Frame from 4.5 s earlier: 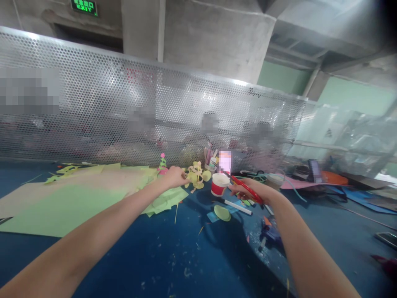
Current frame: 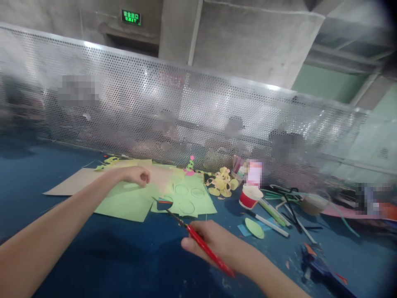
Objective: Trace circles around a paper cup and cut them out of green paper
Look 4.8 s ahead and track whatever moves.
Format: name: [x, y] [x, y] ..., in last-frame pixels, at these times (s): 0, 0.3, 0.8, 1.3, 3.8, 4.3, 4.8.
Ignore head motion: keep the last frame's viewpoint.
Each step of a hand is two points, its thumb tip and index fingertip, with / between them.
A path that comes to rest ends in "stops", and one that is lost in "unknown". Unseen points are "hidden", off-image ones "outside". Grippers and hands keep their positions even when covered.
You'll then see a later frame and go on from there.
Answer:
red and yellow scissors: [194, 234] [180, 242] [179, 242] [211, 203] [219, 200] [227, 195] [235, 191]
large plain green paper sheet: [127, 201] [127, 201] [122, 197] [131, 179] [122, 187] stops
green paper sheet with traced circles: [189, 197] [189, 197] [189, 197] [189, 197] [191, 164] [206, 181] [207, 183]
left hand: [144, 186]/[147, 184] [143, 186]/[145, 183] [147, 171]/[148, 173] [146, 162]/[147, 163] [189, 177]/[187, 172] [197, 187]/[199, 187] [195, 186]/[195, 186]
right hand: [180, 244]/[201, 247] [165, 264]/[189, 251] [166, 264]/[188, 253] [208, 189]/[205, 213] [211, 190]/[211, 205] unknown

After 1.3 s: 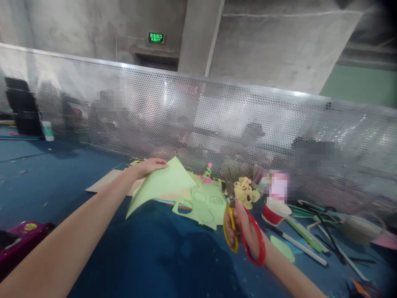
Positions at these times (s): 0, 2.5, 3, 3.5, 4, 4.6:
red and yellow scissors: [236, 214] [243, 211] [251, 207] [260, 203] [246, 216] [237, 217]
large plain green paper sheet: [160, 182] [149, 189] stops
green paper sheet with traced circles: [205, 206] [209, 171] [225, 189] [226, 191] [203, 164] [210, 169]
left hand: [168, 166]/[168, 168] [210, 185]/[207, 179] [218, 195]/[219, 195] [216, 194]/[215, 194] [203, 176]/[201, 172] [217, 184]/[211, 175]
right hand: [232, 199]/[228, 223] [234, 199]/[233, 215] unknown

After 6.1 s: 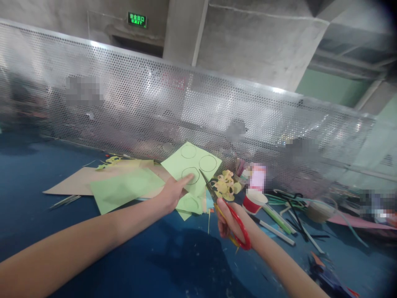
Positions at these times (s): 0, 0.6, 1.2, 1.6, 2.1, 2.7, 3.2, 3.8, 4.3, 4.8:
green paper sheet with traced circles: [192, 166] [205, 169] [206, 170] [205, 170] [207, 171] [217, 176] [214, 178] [215, 173] [212, 179] [213, 181]
left hand: [197, 174]/[192, 166] [204, 181]/[201, 173] [202, 182]/[200, 174] [203, 181]/[201, 175] [198, 174]/[197, 175] [203, 181]/[202, 182] [198, 176]/[199, 174] [200, 172]/[199, 169] [202, 178]/[201, 177] [203, 181]/[203, 178]

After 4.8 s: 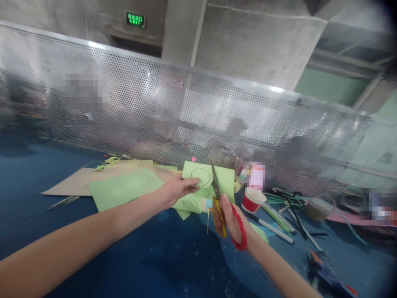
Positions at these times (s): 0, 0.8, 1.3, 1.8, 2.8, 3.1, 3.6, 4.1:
red and yellow scissors: [222, 204] [220, 207] [222, 207] [221, 208] [220, 209] [216, 210] [205, 220] [207, 219]
green paper sheet with traced circles: [211, 180] [191, 200] stops
small green paper circle cutout: hidden [195, 169] [199, 174] [194, 172] [196, 179] [193, 180] [186, 186] [186, 187]
left hand: [202, 180]/[201, 178] [197, 171]/[197, 173] [203, 176]/[202, 178] [194, 170]/[194, 172] [197, 178]/[195, 182] [195, 181]/[195, 182] [187, 180]/[190, 181] [186, 183]/[189, 184]

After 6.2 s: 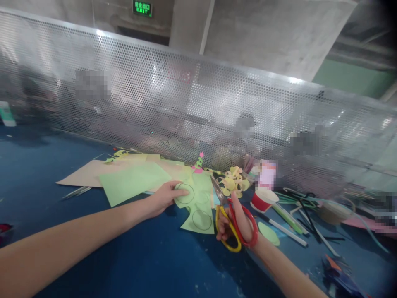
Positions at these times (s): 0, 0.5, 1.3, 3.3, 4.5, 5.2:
red and yellow scissors: [228, 211] [227, 210] hidden [222, 214] stops
small green paper circle cutout: [184, 194] [185, 190] [181, 187] [192, 180] [190, 179] [187, 178]
left hand: [192, 193]/[190, 191] [190, 191]/[190, 188] [186, 184]/[183, 183] [197, 182]/[197, 181] [195, 180]/[195, 179] [193, 174]/[194, 174]

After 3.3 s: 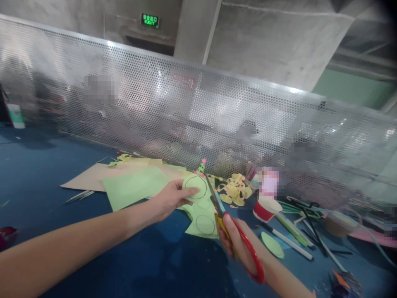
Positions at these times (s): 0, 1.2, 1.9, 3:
small green paper circle cutout: [195, 187] [193, 186] [191, 185] [197, 197]
left hand: [201, 190]/[200, 188] [199, 188]/[198, 186] [196, 182]/[197, 181] [204, 193]/[201, 200]
right hand: [218, 214]/[227, 239] [217, 211]/[231, 239] [216, 214]/[230, 241] [219, 215]/[222, 251]

